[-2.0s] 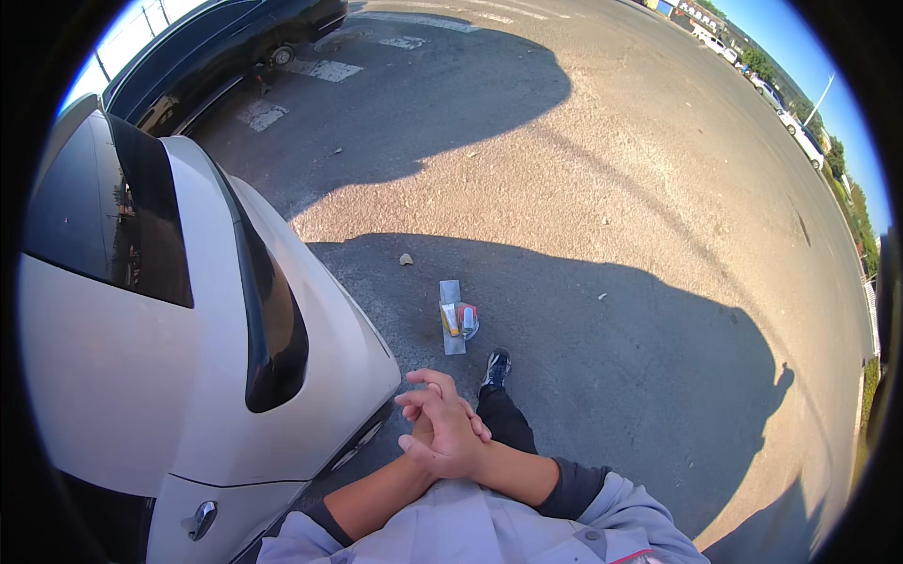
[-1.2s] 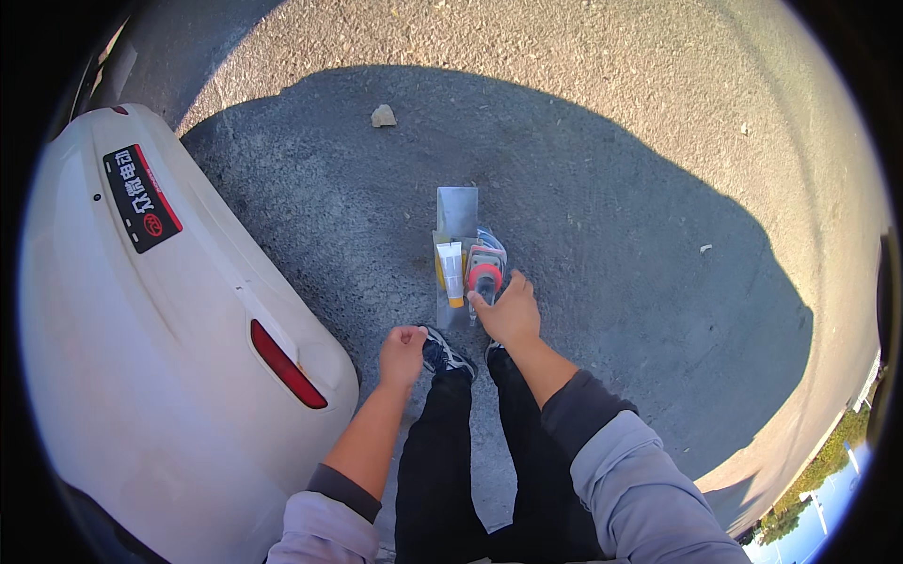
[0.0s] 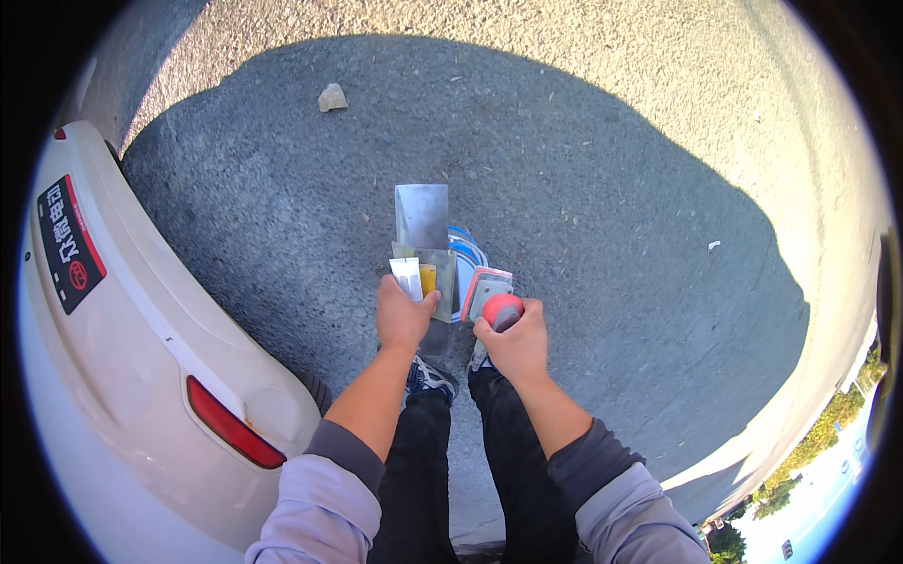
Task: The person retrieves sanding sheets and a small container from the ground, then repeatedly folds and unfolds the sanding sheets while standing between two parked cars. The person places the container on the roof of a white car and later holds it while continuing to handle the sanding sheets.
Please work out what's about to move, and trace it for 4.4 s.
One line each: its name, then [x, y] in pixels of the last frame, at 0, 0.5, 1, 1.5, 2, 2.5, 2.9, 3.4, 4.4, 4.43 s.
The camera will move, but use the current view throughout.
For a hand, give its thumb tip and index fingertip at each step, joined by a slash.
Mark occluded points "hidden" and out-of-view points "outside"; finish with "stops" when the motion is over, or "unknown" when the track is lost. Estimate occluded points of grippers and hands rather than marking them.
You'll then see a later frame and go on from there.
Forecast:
red and grey sanding block: [491, 298] [484, 296] [455, 289] [456, 290] [456, 290] [456, 290] [499, 294] [457, 286] [450, 277] [450, 277]
white tube with orange cap: [408, 279] [399, 284] [373, 309] [391, 325] [385, 315] [367, 297] [408, 289] [355, 304] [389, 322] [392, 322]
long rectangular metal plate: [422, 237] [406, 240] [376, 254] [406, 270] [421, 269] [391, 254] [441, 245] stops
large trapezoid scraper sheet: [425, 271] [404, 271] [384, 295] [406, 309] [401, 298] [377, 285] [414, 279] [364, 287] [396, 295] [398, 294]
yellow-handled scraper: [427, 279] [414, 284] [393, 309] [412, 323] [408, 311] [386, 296] [425, 286] [374, 297] [407, 316] [410, 317]
left hand: [435, 296]/[399, 285] [418, 298]/[382, 288] [401, 316]/[367, 305] [420, 338]/[396, 306] [415, 324]/[383, 302] [394, 304]/[365, 294] [432, 299]/[398, 292] [386, 299]/[360, 296] [420, 332]/[407, 307] [423, 331]/[410, 307]
right hand: [481, 320]/[518, 305] [474, 320]/[510, 303] [436, 317]/[476, 290] [443, 291]/[450, 287] [451, 277]/[454, 284] [437, 317]/[478, 285] [489, 320]/[527, 292] [443, 316]/[478, 283] [426, 320]/[440, 309] [428, 320]/[442, 313]

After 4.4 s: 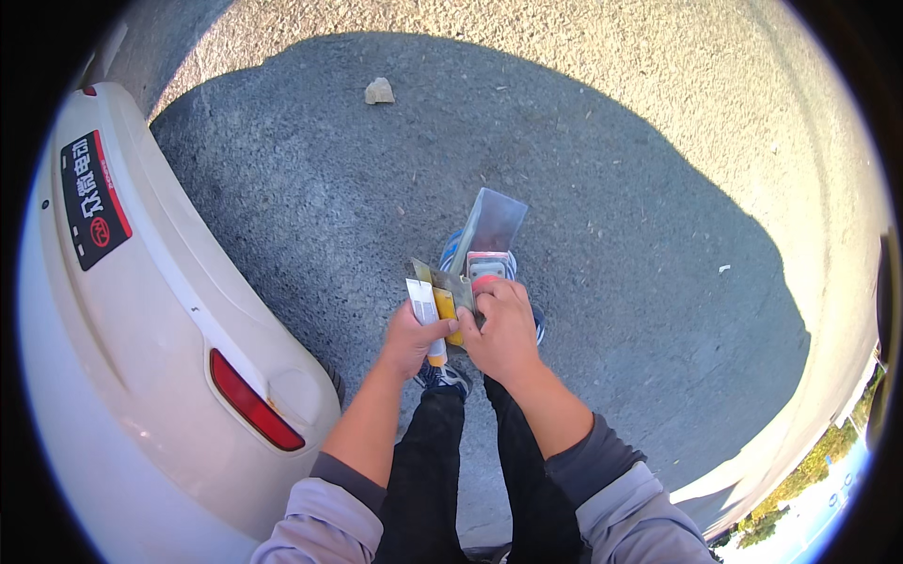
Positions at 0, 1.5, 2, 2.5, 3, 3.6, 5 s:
white tube with orange cap: [426, 313] [432, 368] hidden hidden hidden hidden hidden
large trapezoid scraper sheet: [442, 285] [477, 421] hidden hidden outside outside outside
small rectangular scraper sheet: hidden [529, 434] hidden hidden outside outside outside
yellow-handled scraper: [447, 309] [457, 361] hidden hidden hidden hidden hidden
left hand: [455, 324]/[442, 301] [436, 433]/[486, 407] unknown
right hand: [465, 312]/[479, 307] [556, 436]/[540, 422] unknown

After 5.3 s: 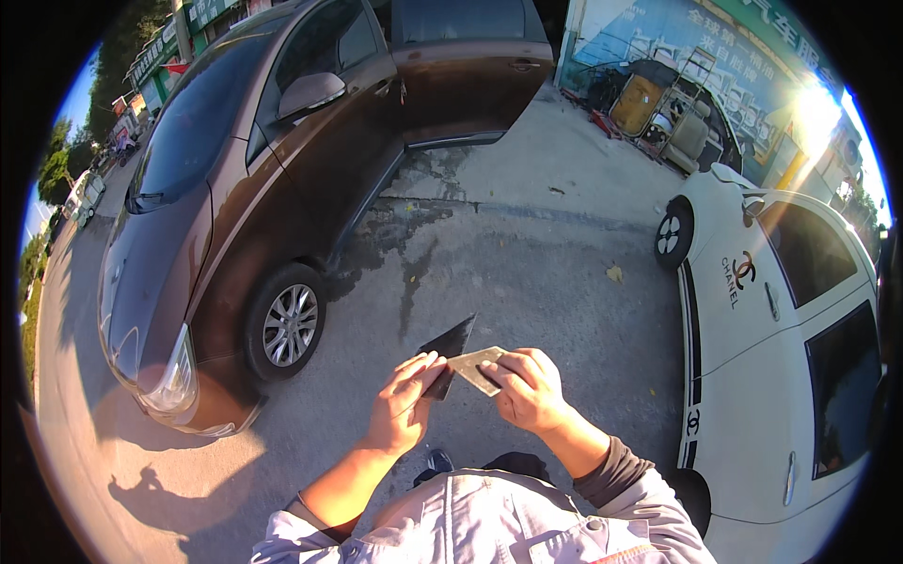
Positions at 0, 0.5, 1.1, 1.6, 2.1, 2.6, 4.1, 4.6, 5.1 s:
large trapezoid scraper sheet: [443, 352] [431, 353] [442, 326] [494, 334] [495, 343] [500, 348] [509, 371] [514, 378] [518, 385]
small rectangular scraper sheet: [478, 368] [465, 402] [527, 294] [530, 273] [516, 298] [531, 317] hidden hidden hidden
left hand: [427, 388]/[443, 362] [418, 378]/[428, 362] [418, 333]/[420, 323] [474, 332]/[480, 325] [485, 339]/[486, 333] [495, 345]/[496, 343] [517, 365]/[522, 368] [520, 369]/[524, 371] [521, 375]/[527, 376]
right hand: [507, 363]/[499, 347] [499, 366]/[491, 355] [537, 281]/[529, 276] [547, 282]/[531, 278] [526, 315]/[535, 321] [531, 331]/[522, 322] [522, 355]/[522, 335] [524, 361]/[527, 345] [527, 365]/[542, 356]

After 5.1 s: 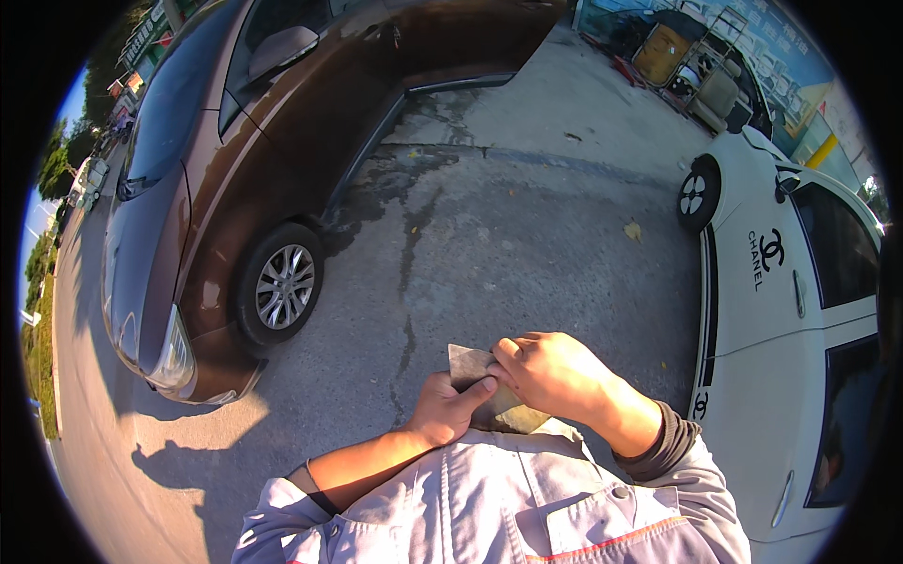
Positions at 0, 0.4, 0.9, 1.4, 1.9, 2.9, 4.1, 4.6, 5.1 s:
large trapezoid scraper sheet: [487, 391] [488, 383] [505, 386] [497, 386] [493, 389] [499, 381] [499, 386] stops
small rectangular scraper sheet: hidden hidden [526, 320] [516, 356] [513, 355] hidden hidden [516, 353] hidden
right hand: [495, 374]/[515, 364] [498, 377]/[524, 366] [533, 322]/[523, 307] [506, 377]/[503, 342] [511, 383]/[505, 354] [517, 379]/[516, 347] [528, 389]/[551, 385] [519, 389]/[521, 349] [518, 395]/[532, 374]

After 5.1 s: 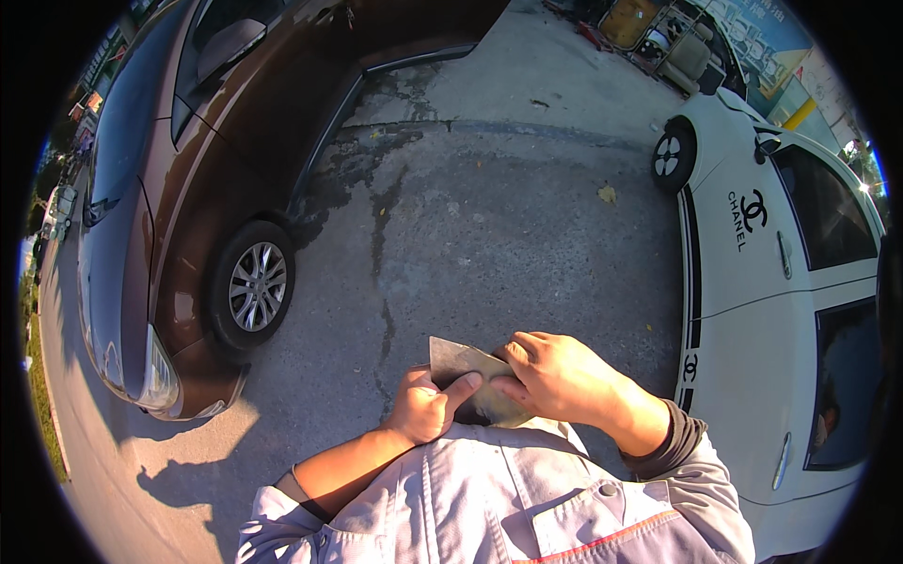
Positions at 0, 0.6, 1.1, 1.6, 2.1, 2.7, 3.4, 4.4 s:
large trapezoid scraper sheet: [477, 382] [475, 381] [426, 320] [420, 314] [484, 338] [475, 321] [489, 313] [470, 306]
small rectangular scraper sheet: hidden hidden [534, 317] [433, 327] [510, 271] [490, 362] [570, 282] [529, 320]
left hand: [475, 376]/[481, 372] [474, 377]/[482, 371] [417, 334]/[426, 336] [424, 353]/[424, 352] [461, 365]/[476, 332] [457, 352]/[473, 318] [477, 343]/[485, 310] [456, 334]/[465, 304]
right hand: [501, 387]/[513, 363] [499, 393]/[531, 381] [530, 320]/[530, 309] [470, 335]/[454, 310] [517, 255]/[489, 276] [493, 330]/[502, 317] [577, 285]/[572, 271] [546, 330]/[542, 325]

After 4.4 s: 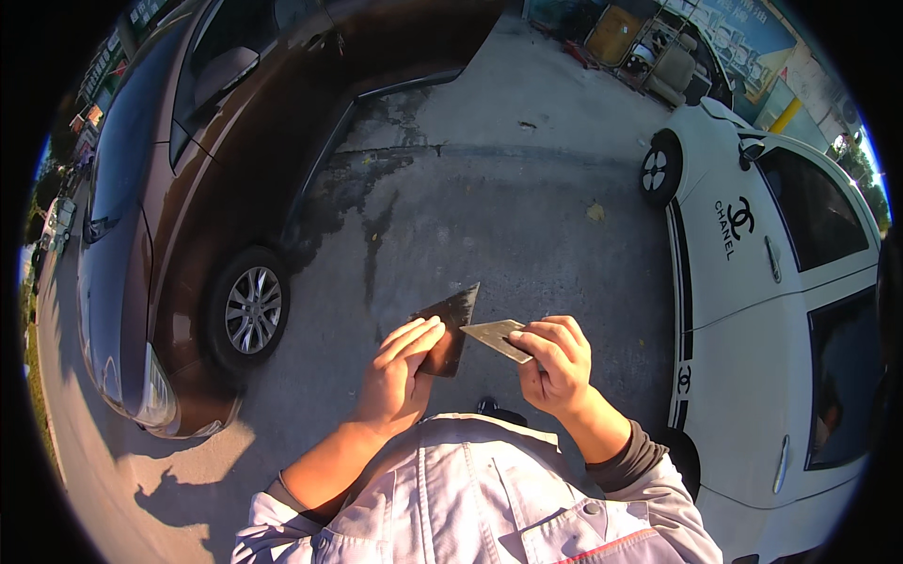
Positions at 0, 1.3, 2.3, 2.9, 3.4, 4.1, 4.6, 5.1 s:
large trapezoid scraper sheet: [446, 327] [467, 286] [519, 244] [543, 163] [544, 120] [583, 67] [609, 65] [618, 49]
small rectangular scraper sheet: [499, 338] [506, 322] [561, 273] [597, 189] [625, 156] [624, 86] [634, 81] [646, 60]
left hand: [433, 353]/[441, 325] [452, 312]/[460, 300] [502, 243]/[510, 250] [529, 153]/[534, 167] [531, 110]/[535, 119] [574, 61]/[576, 63] [601, 59]/[606, 63] [611, 46]/[616, 49]
right hand: [517, 348]/[511, 342] [519, 299]/[508, 299] [572, 259]/[563, 259] [613, 182]/[621, 175] [631, 159]/[638, 165] [625, 86]/[621, 87] [636, 80]/[638, 87] [639, 57]/[644, 66]

